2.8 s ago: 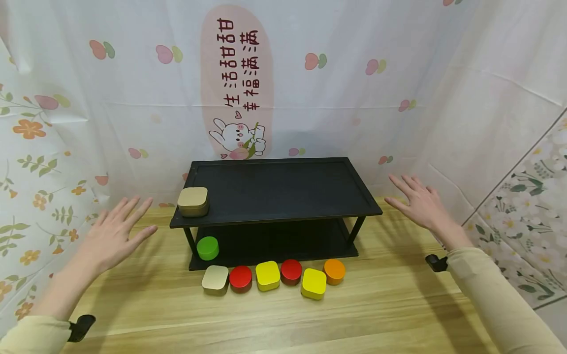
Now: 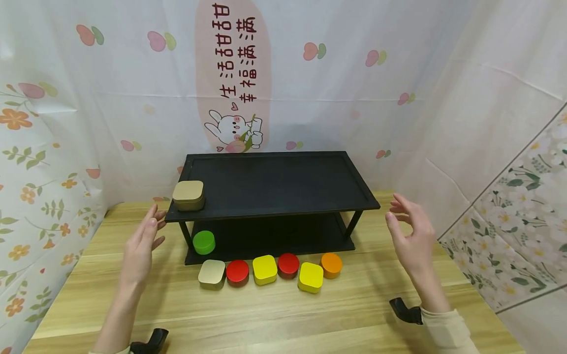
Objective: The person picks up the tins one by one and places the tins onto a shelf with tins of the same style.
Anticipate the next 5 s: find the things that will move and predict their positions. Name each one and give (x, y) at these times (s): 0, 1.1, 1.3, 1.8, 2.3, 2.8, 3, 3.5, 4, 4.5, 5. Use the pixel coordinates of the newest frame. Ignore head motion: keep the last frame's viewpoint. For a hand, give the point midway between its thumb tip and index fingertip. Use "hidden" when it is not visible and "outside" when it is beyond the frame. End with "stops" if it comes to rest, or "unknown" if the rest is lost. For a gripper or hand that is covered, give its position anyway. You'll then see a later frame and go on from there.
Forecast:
left hand: (156, 211) (168, 211) (172, 212) stops
right hand: (396, 205) (348, 235) (340, 240) (324, 251) (315, 262) (314, 266) (314, 267) (313, 270) (312, 274) stops

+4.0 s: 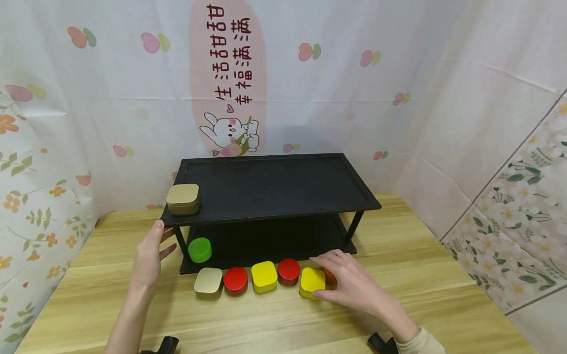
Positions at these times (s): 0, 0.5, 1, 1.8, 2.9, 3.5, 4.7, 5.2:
yellow square tin: (312, 282) (312, 282) (313, 282) (313, 282) (313, 278) (313, 276) (297, 258) (286, 248)
right hand: (314, 279) (313, 282) (314, 283) (314, 283) (314, 280) (314, 278) (298, 260) (286, 249)

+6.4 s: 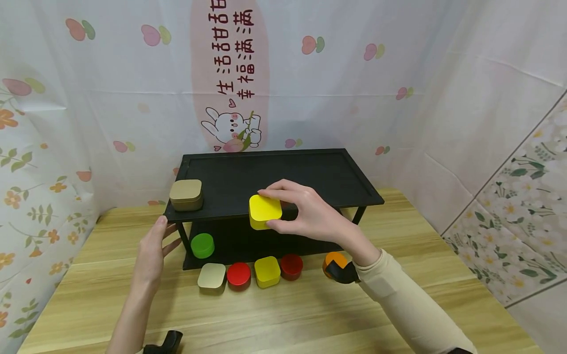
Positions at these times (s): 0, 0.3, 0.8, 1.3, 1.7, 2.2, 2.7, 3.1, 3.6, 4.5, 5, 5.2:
yellow square tin: (265, 211) (258, 203) (252, 192) (247, 189) (242, 187) (239, 190) stops
right hand: (267, 211) (260, 203) (253, 191) (248, 187) (243, 185) (239, 188) (237, 188) (236, 188) (236, 188) (252, 186) (269, 193) (274, 198)

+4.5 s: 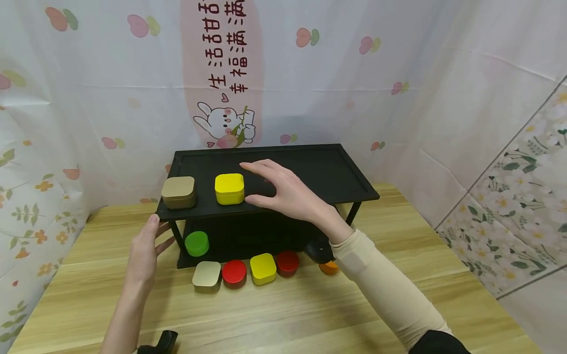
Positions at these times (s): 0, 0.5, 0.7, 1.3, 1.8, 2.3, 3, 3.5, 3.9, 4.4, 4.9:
right hand: (246, 184) (264, 191) (269, 196) (278, 214) (275, 229) (271, 237) (270, 240) (265, 247) (265, 250) (264, 257) (263, 262)

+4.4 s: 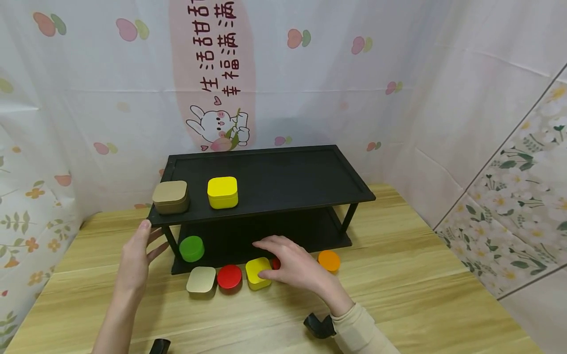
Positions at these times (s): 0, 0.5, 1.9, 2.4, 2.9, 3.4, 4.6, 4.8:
yellow square tin: (259, 273) (259, 273) (259, 273) (258, 271) (258, 266) (260, 262) (269, 252) (269, 251)
right hand: (259, 261) (258, 266) (259, 274) (257, 271) (258, 267) (259, 262) (269, 254) (270, 253)

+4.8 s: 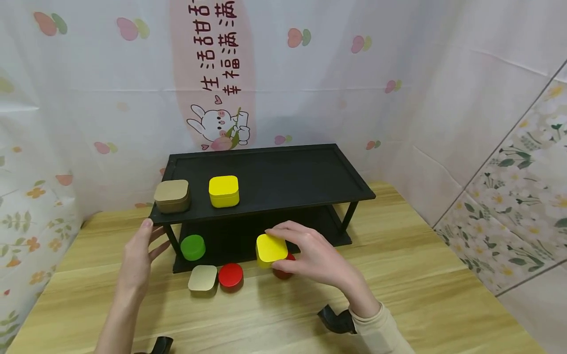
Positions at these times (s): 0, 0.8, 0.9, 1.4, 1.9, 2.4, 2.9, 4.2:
yellow square tin: (271, 250) (281, 231) (283, 228) (284, 212) (282, 196) (279, 187) (277, 185) (273, 186)
right hand: (271, 251) (282, 233) (282, 230) (284, 214) (283, 196) (279, 187) (277, 183) (273, 183)

